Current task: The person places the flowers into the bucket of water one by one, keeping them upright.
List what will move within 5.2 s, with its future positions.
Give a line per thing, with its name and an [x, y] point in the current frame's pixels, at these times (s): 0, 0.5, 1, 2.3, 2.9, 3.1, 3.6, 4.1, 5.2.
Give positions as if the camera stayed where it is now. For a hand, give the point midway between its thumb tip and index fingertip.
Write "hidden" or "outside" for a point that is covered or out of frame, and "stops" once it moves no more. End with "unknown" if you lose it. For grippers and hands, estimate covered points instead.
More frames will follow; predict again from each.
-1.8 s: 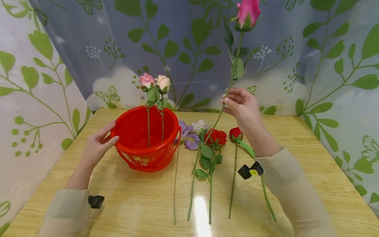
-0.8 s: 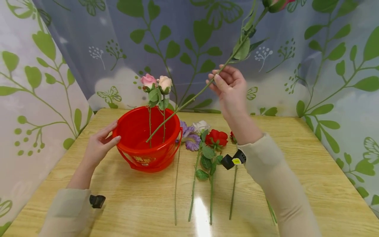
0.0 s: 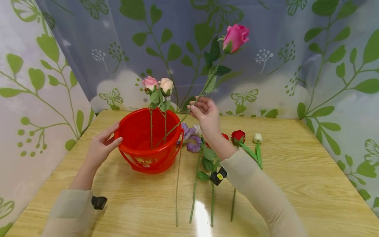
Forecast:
bright pink long-stemmed rose: [205, 88] [197, 102] [192, 107] stops
right hand: [193, 102] [187, 114] [182, 118] [194, 125] [214, 135] [224, 138] [243, 146] [256, 154] [258, 168]

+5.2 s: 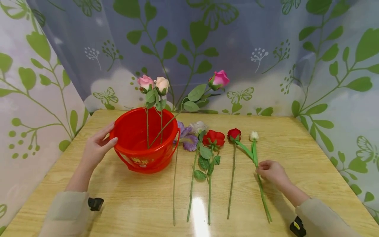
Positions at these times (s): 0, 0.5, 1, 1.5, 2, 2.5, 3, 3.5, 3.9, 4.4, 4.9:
white tulip: [257, 167] [256, 166] [256, 168] [256, 160] [254, 147] [248, 130] [240, 111] [223, 87] [201, 81] [178, 90] [170, 104]
right hand: [254, 166] [253, 167] [253, 168] [253, 158] [249, 145] [243, 130] [234, 111] [219, 89] [197, 85] [175, 96] [168, 109]

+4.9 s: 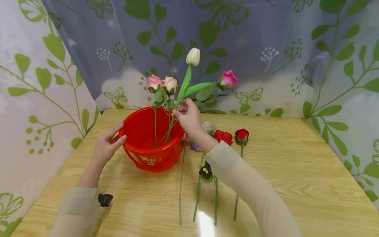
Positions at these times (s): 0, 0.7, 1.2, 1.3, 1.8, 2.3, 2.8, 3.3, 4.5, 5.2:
white tulip: [178, 104] [172, 113] [168, 118] stops
red rosebud with bare stem: [242, 153] [242, 153] [242, 153] [242, 153] [242, 153] [242, 153] [242, 153] [242, 153] [240, 167] [243, 150]
right hand: [176, 109] [174, 118] [179, 120] [182, 120] [196, 131] [215, 143] [237, 152] [241, 158] [239, 156] [241, 144]

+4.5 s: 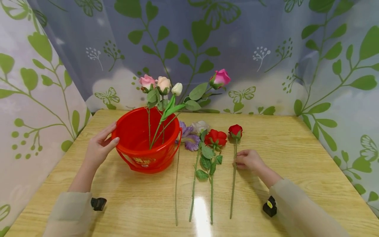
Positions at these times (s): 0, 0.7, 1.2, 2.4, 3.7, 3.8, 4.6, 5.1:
red rosebud with bare stem: [235, 166] [237, 149] [231, 131] [195, 98] [166, 108] [163, 110] [149, 115] [135, 118]
right hand: [233, 155] [235, 142] [227, 131] [195, 94] [166, 109] [163, 112] [153, 119] [160, 122]

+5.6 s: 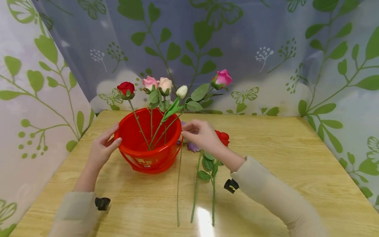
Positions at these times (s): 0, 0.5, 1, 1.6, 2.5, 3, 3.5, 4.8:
open red rose with leaves: [214, 170] [214, 170] [214, 170] [214, 170] [213, 169] [217, 166] [224, 155] [233, 122]
right hand: [182, 131] [206, 148] [216, 168] [214, 177] [211, 177] [215, 173] [221, 162] [224, 136]

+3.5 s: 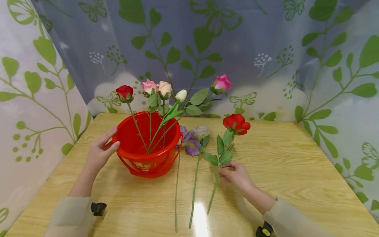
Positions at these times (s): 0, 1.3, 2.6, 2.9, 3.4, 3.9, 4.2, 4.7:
open red rose with leaves: [223, 159] [233, 127] [187, 93] [181, 94] [165, 107] [155, 119] [152, 123] [143, 126]
right hand: [219, 166] [223, 140] [184, 102] [178, 98] [164, 116] [157, 130] stops

